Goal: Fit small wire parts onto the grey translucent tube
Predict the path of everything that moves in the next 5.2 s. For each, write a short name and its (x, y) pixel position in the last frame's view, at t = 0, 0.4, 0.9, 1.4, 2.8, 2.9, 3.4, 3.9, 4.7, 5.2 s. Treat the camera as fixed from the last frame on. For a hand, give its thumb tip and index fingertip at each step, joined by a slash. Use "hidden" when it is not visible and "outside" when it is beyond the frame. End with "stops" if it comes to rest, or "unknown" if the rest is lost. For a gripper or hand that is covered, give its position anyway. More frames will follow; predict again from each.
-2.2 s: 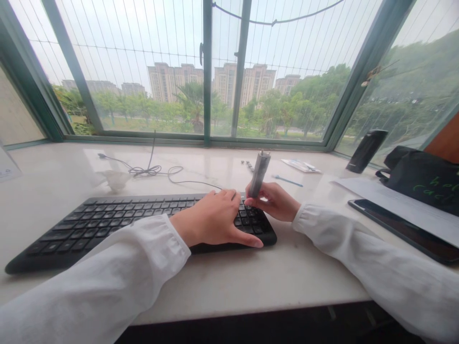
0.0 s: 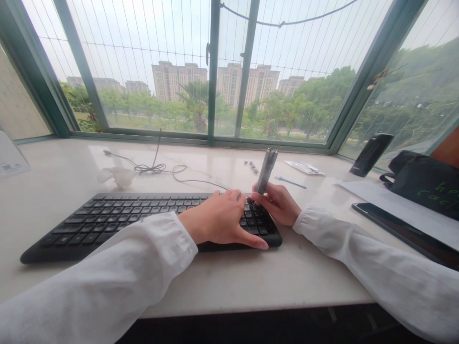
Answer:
grey translucent tube tool (wire keycap puller): (265, 173) (277, 163) (268, 174) (268, 174) (264, 173) (265, 172) (269, 173) (267, 172) (254, 169) (249, 173)
right hand: (252, 195)/(255, 198) (265, 178)/(263, 184) (254, 191)/(253, 197) (253, 194)/(254, 198) (249, 199)/(253, 200) (251, 197)/(254, 200) (256, 191)/(254, 199) (252, 192)/(252, 199) (246, 183)/(249, 199) (245, 194)/(250, 202)

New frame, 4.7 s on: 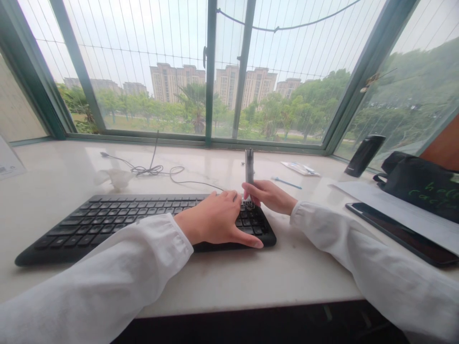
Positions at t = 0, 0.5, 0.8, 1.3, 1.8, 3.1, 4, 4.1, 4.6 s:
grey translucent tube tool (wire keycap puller): (250, 170) (245, 174) (245, 175) (262, 177) (262, 185) (248, 171) (244, 170) (244, 170) (243, 174)
left hand: (263, 248)/(245, 203) (263, 248)/(239, 209) (263, 248)/(239, 212) (263, 248)/(241, 207) stops
right hand: (242, 184)/(246, 200) (241, 194)/(246, 203) (239, 195)/(247, 202) (248, 201)/(250, 202) (248, 208)/(249, 205) (242, 189)/(248, 203) (242, 185)/(245, 201) (242, 186)/(245, 201) (243, 194)/(247, 203)

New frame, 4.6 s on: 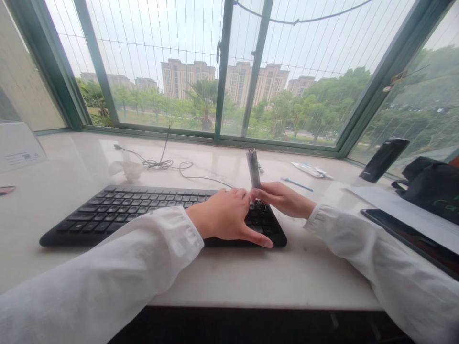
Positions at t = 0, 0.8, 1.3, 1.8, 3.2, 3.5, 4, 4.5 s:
grey translucent tube tool (wire keycap puller): (254, 172) (272, 175) (274, 176) (282, 164) (278, 174) stops
right hand: (254, 192)/(256, 202) (261, 199)/(263, 205) (260, 199)/(260, 198) (268, 187)/(267, 185) (263, 198)/(265, 192) (260, 198)/(264, 193) (260, 196)/(264, 193) (259, 194)/(264, 193)

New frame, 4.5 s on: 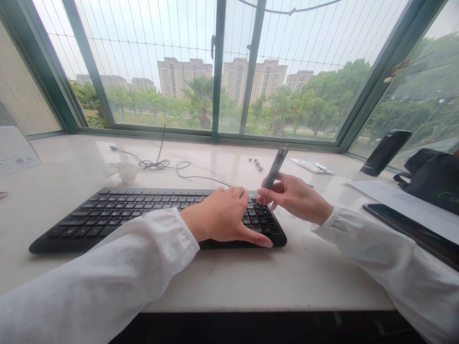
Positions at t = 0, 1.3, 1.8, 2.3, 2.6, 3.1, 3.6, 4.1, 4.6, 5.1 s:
grey translucent tube tool (wire keycap puller): (275, 170) (271, 178) (273, 164) (256, 166) (251, 167) (252, 167) (255, 166) (254, 168) (250, 167) (250, 166)
right hand: (257, 192)/(263, 191) (258, 202)/(258, 199) (261, 191)/(262, 190) (252, 189)/(256, 194) (249, 189)/(256, 196) (249, 187)/(259, 196) (251, 188)/(253, 195) (249, 184)/(260, 195) (250, 189)/(263, 196) (249, 188)/(262, 198)

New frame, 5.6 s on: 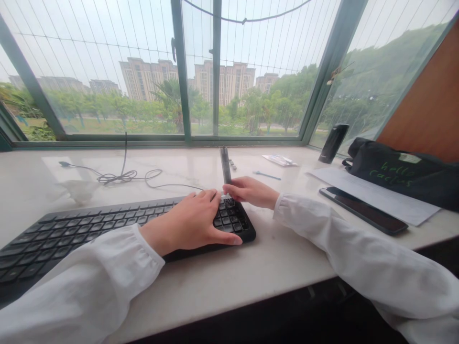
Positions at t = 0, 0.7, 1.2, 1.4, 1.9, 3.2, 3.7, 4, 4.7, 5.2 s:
grey translucent tube tool (wire keycap puller): (227, 168) (231, 169) (231, 168) (232, 169) (230, 170) (234, 174) stops
left hand: (239, 241)/(225, 201) (240, 241)/(227, 201) (238, 215)/(227, 200) (229, 202)/(228, 203) (223, 200)/(227, 205) (240, 235)/(228, 207) (239, 242)/(228, 206) stops
right hand: (221, 187)/(229, 198) (223, 189)/(227, 199) (223, 192)/(225, 197) (225, 196)/(225, 195) (229, 202)/(229, 197) (227, 202)/(227, 196) (226, 202)/(227, 195) (227, 200)/(228, 194) stops

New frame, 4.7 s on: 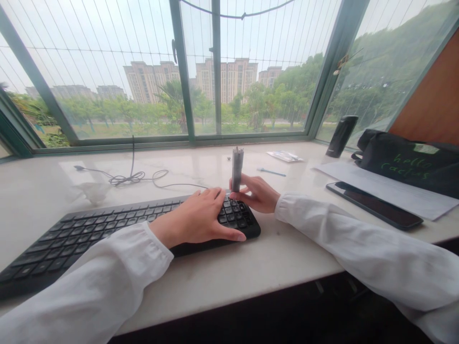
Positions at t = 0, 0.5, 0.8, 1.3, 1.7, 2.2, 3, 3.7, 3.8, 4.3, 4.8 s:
grey translucent tube tool (wire keycap puller): (237, 172) (238, 172) (239, 171) (238, 171) (241, 170) (260, 150) (244, 161) (248, 159) (249, 159) (252, 156) (258, 147)
small black keycap: hidden hidden hidden hidden hidden (247, 183) (232, 199) (232, 199) (232, 199) (230, 200) (227, 186)
left hand: (244, 238)/(232, 201) (245, 238)/(233, 201) (244, 238)/(233, 201) (244, 238)/(232, 200) (245, 238)/(231, 202) (245, 240)/(229, 198) (244, 237)/(230, 198) (243, 234)/(230, 199) (243, 226)/(229, 199) (233, 200)/(234, 199) (227, 191)/(227, 186)
right hand: (231, 195)/(231, 191) (231, 195)/(232, 191) (231, 195)/(232, 191) (231, 194)/(232, 191) (232, 194)/(233, 191) (246, 168)/(248, 168) (232, 183)/(236, 180) (233, 179)/(237, 178) (234, 176)/(237, 176) (235, 167)/(239, 169) (246, 161)/(246, 166)

